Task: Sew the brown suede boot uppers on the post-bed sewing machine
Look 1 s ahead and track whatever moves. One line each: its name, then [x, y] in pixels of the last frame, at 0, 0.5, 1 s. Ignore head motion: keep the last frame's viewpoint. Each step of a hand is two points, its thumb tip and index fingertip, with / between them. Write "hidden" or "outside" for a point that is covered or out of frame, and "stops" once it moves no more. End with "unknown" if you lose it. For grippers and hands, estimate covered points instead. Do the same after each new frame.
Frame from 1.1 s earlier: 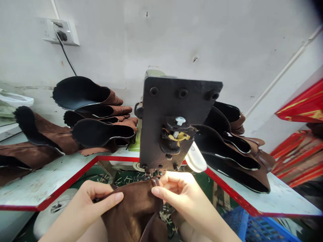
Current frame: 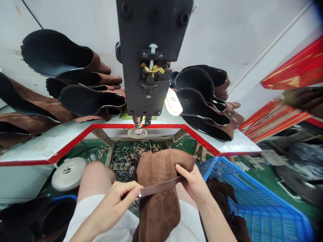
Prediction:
brown suede boot upper with strap: [159, 192] [156, 173] [143, 176]
left hand: [141, 184]/[143, 200] [118, 171]/[118, 164] [139, 165]/[141, 167]
right hand: [175, 164]/[173, 157] [172, 145]/[166, 144] [144, 174]/[142, 162]

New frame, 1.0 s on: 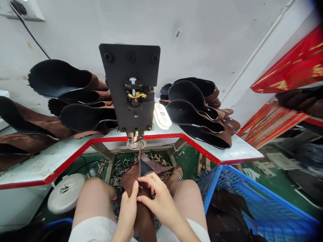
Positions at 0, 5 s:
left hand: [137, 179]/[140, 182] [138, 146]/[137, 161]

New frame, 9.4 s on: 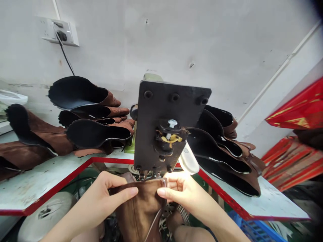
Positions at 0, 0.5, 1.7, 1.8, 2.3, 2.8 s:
brown suede boot upper with strap: [140, 210] [123, 228] outside outside outside outside
left hand: [138, 186]/[131, 207] [120, 202]/[105, 225] outside outside outside outside

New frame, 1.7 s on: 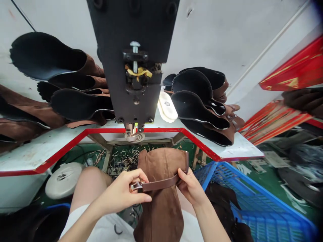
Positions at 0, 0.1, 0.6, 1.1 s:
left hand: [149, 195]/[145, 188] [151, 199]/[145, 196] [151, 191]/[153, 191] [150, 200]/[147, 202]
right hand: [177, 167]/[174, 163] [178, 166]/[175, 163] [181, 160]/[177, 159] [180, 154]/[178, 156]

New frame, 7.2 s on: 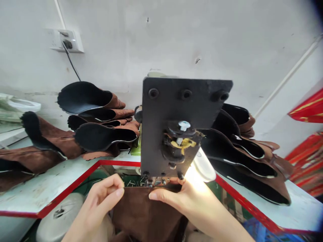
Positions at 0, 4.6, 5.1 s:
brown suede boot upper with strap: [144, 215] outside outside
left hand: [128, 186]/[120, 202] [147, 241]/outside unknown
right hand: [147, 191]/[148, 185] outside [187, 193]/[187, 198]

